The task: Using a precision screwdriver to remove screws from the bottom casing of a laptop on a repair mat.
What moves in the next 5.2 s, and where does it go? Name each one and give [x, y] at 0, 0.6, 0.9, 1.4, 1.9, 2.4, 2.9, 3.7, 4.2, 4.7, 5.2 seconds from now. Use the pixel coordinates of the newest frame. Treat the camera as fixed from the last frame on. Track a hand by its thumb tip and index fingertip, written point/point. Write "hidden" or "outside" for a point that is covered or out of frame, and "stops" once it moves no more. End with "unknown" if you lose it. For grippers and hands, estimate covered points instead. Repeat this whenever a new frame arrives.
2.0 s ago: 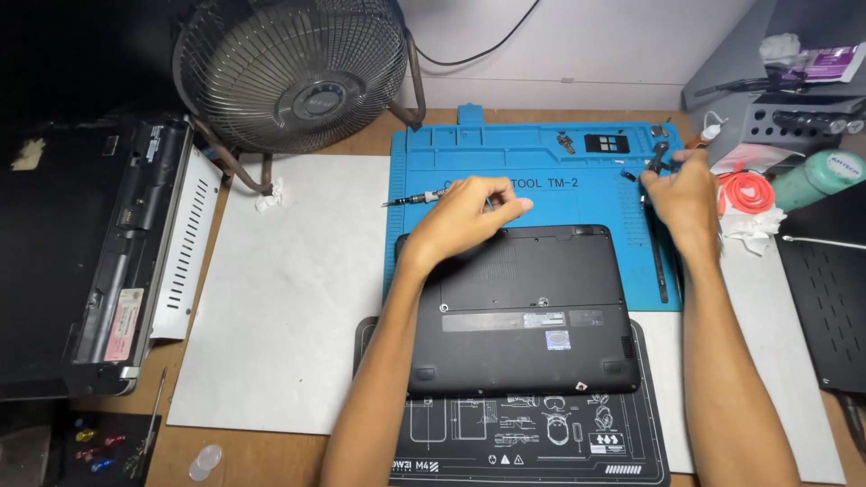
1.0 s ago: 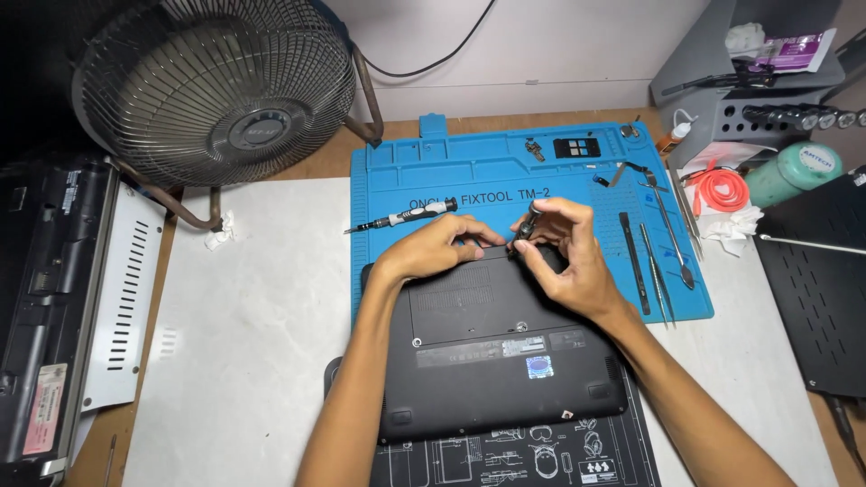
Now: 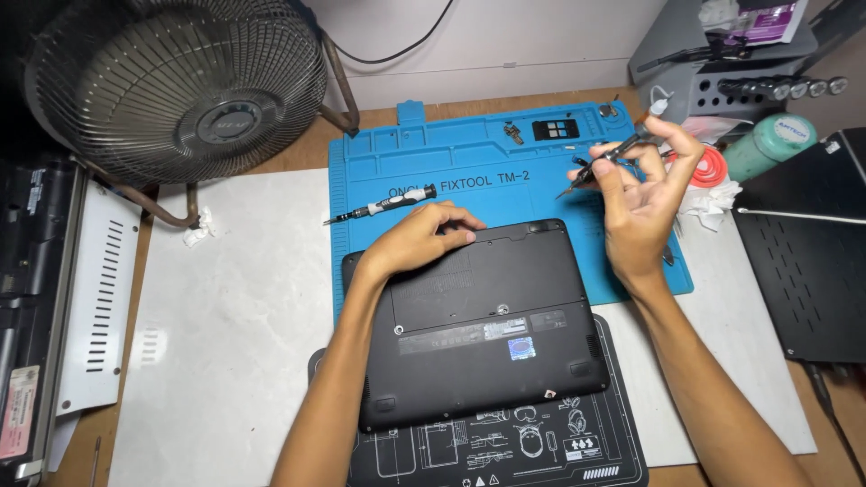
black precision screwdriver: [605, 161] [585, 200] [585, 205] [583, 192] [587, 198] [579, 193] [575, 190] [577, 188] [584, 168] [542, 180] [553, 172]
tiny screw: hidden hidden hidden hidden hidden hidden hidden hidden [567, 210] [508, 222] hidden
left hand: [472, 240]/[483, 233] [487, 245]/[486, 232] [487, 245]/[485, 232] [489, 246]/[486, 234] [490, 246]/[485, 234] [489, 246]/[485, 235] [488, 247]/[487, 233] [487, 247]/[486, 233] [488, 250]/[490, 231] [511, 240]/[509, 224] [462, 184]/[451, 198]
right hand: [593, 165]/[641, 128] [570, 207]/[598, 181] [566, 210]/[602, 189] [570, 204]/[599, 173] [573, 207]/[602, 174] [569, 202]/[590, 171] [572, 190]/[577, 174] [577, 189]/[586, 171] [580, 192]/[591, 134] [534, 199]/[539, 161] [539, 188]/[550, 158]

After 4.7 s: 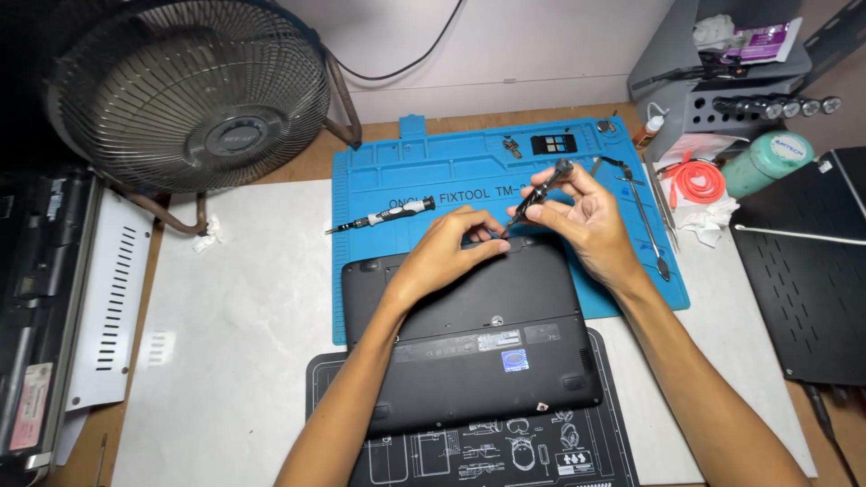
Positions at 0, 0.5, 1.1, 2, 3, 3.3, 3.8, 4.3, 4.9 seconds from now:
black precision screwdriver: [537, 193] [548, 186] [552, 188] [607, 212] [584, 218] stops
left hand: [506, 252]/[505, 236] [460, 196]/[450, 209] [443, 176]/[433, 152] [542, 235]/[560, 227] [545, 235]/[571, 226] stops
right hand: [529, 212]/[535, 175] [534, 201]/[545, 172] [539, 200]/[551, 170] [599, 218]/[645, 183] [570, 229]/[600, 201] [572, 228]/[600, 201] [574, 229]/[601, 200] [583, 224]/[608, 194] [575, 229]/[604, 198]

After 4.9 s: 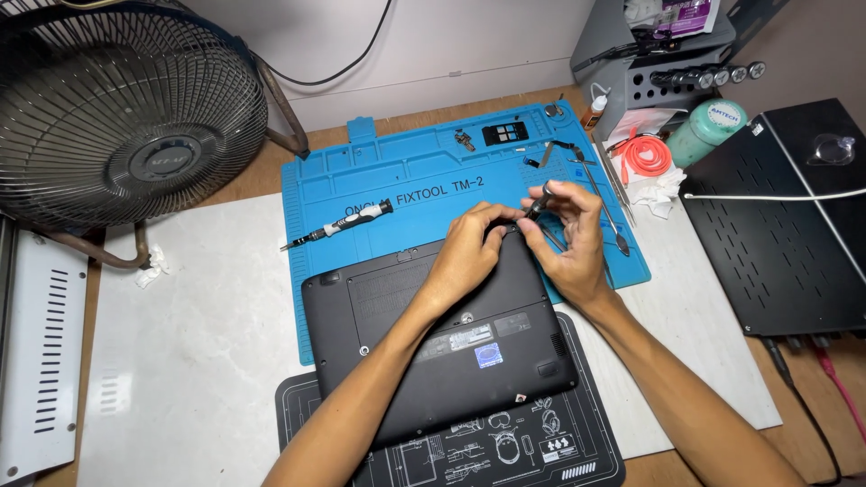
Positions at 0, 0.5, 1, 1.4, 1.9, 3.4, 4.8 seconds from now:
black precision screwdriver: [537, 206] [538, 205] [546, 202] [551, 201] [557, 197] [422, 215] [413, 223]
left hand: [502, 227]/[524, 215] [499, 225]/[521, 213] [496, 225]/[518, 212] [510, 231]/[517, 224] [400, 172]/[400, 173] [404, 234]/[413, 225] [421, 252]/[426, 232]
right hand: [532, 218]/[555, 183] [535, 217]/[555, 185] [540, 215]/[564, 176] [545, 214]/[585, 178] [545, 209]/[590, 179] [417, 224]/[415, 214] [409, 239]/[409, 208]

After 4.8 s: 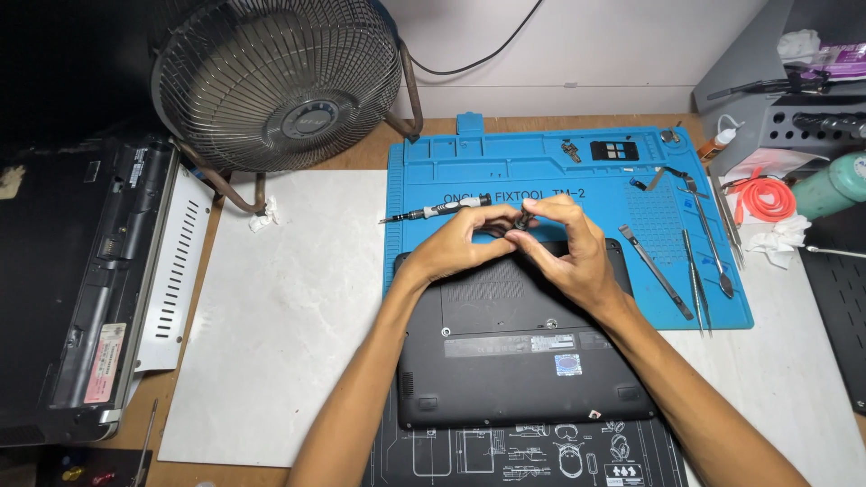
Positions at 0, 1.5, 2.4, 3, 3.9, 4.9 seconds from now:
black precision screwdriver: [522, 219] [523, 215] [524, 215] [521, 218] [538, 209] [556, 195]
left hand: [526, 248]/[534, 230] [522, 244]/[525, 229] [522, 242]/[523, 232] [523, 246]/[517, 227] [514, 259]/[510, 242] [475, 171]/[478, 171]
right hand: [514, 234]/[524, 204] [526, 229]/[530, 196] [519, 229]/[529, 194] [515, 233]/[523, 200] [534, 217]/[558, 178] [553, 203]/[586, 164]

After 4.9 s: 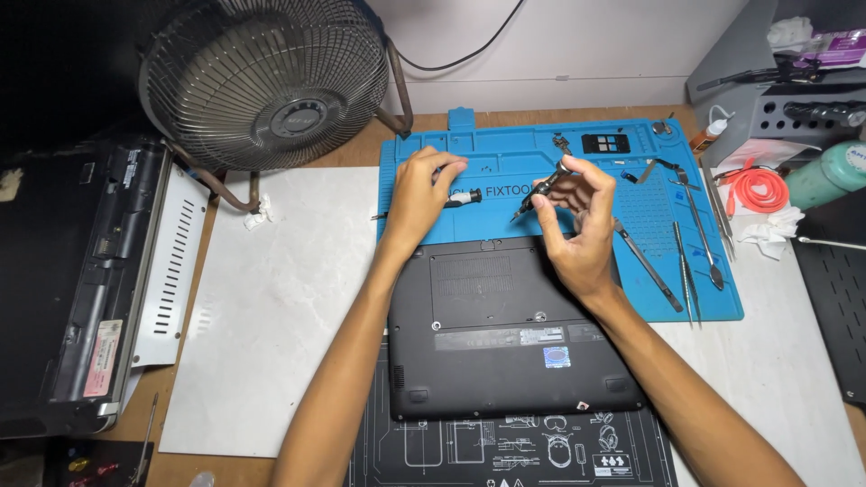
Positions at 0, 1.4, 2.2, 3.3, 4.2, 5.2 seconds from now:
black precision screwdriver: [541, 189] [389, 225] stops
left hand: [464, 166]/[467, 166] [383, 242]/[389, 227] [391, 251]/[392, 234] [389, 246]/[396, 235] [404, 249]/[393, 240] [403, 252]/[396, 231]
right hand: [539, 197]/[569, 158] [383, 241]/[384, 210] [386, 243]/[384, 212] [385, 243]/[385, 213] [386, 246]/[379, 215] [384, 243]/[378, 211]

